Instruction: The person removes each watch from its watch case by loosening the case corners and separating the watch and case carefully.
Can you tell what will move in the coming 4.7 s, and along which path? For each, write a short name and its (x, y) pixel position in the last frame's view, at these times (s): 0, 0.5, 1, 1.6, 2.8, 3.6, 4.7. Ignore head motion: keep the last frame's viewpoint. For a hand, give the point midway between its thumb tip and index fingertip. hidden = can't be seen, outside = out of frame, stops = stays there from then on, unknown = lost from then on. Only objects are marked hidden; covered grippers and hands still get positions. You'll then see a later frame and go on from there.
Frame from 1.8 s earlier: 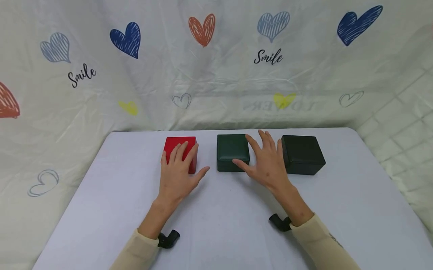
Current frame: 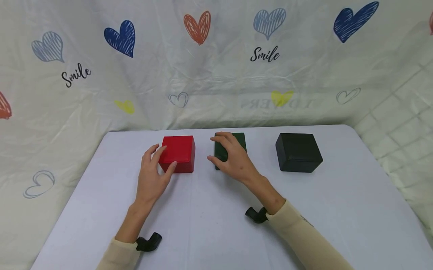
right hand: (215, 149) (208, 150) (202, 150) (195, 149) (189, 151) (190, 150) (191, 147)

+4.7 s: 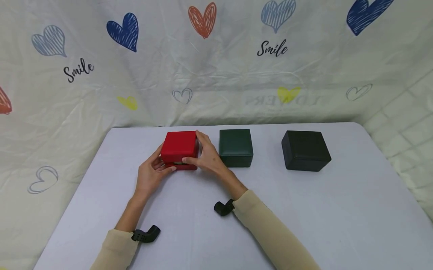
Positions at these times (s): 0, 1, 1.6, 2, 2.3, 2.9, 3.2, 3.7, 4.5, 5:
right hand: (195, 144) (192, 140) (192, 137) (192, 134) (192, 132) (192, 128) (194, 125) (194, 126) (193, 134) (188, 146)

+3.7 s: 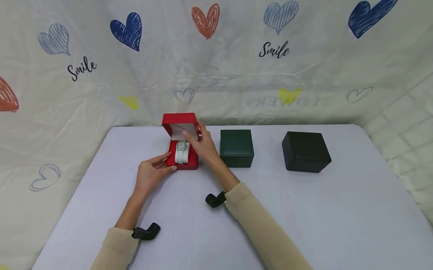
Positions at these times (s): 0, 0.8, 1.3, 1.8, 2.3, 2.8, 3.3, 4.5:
right hand: (196, 126) (195, 134) (189, 145) (187, 150) stops

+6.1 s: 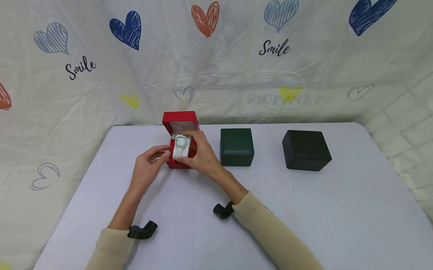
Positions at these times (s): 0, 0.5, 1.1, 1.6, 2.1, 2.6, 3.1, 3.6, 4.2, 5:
pale green wristwatch: (180, 145) (180, 147) (178, 147) (178, 149) (177, 150) (177, 152) (178, 154) stops
white watch cushion: (182, 147) (182, 149) (181, 150) (181, 152) (180, 154) (181, 156) stops
right hand: (185, 146) (186, 148) (185, 150) (183, 153) (182, 153) (181, 155) stops

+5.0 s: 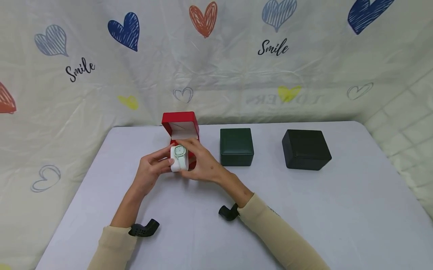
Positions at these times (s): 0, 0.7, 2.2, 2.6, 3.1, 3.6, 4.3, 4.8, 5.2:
pale green wristwatch: (181, 154) (183, 157) (184, 156) (185, 151) (188, 150) (192, 148) stops
white watch cushion: (179, 159) (180, 160) (179, 161) (181, 159) (179, 158) (179, 154) (179, 150) (179, 148) (180, 146)
right hand: (183, 157) (184, 160) (184, 158) (186, 149) (188, 146) (193, 140) stops

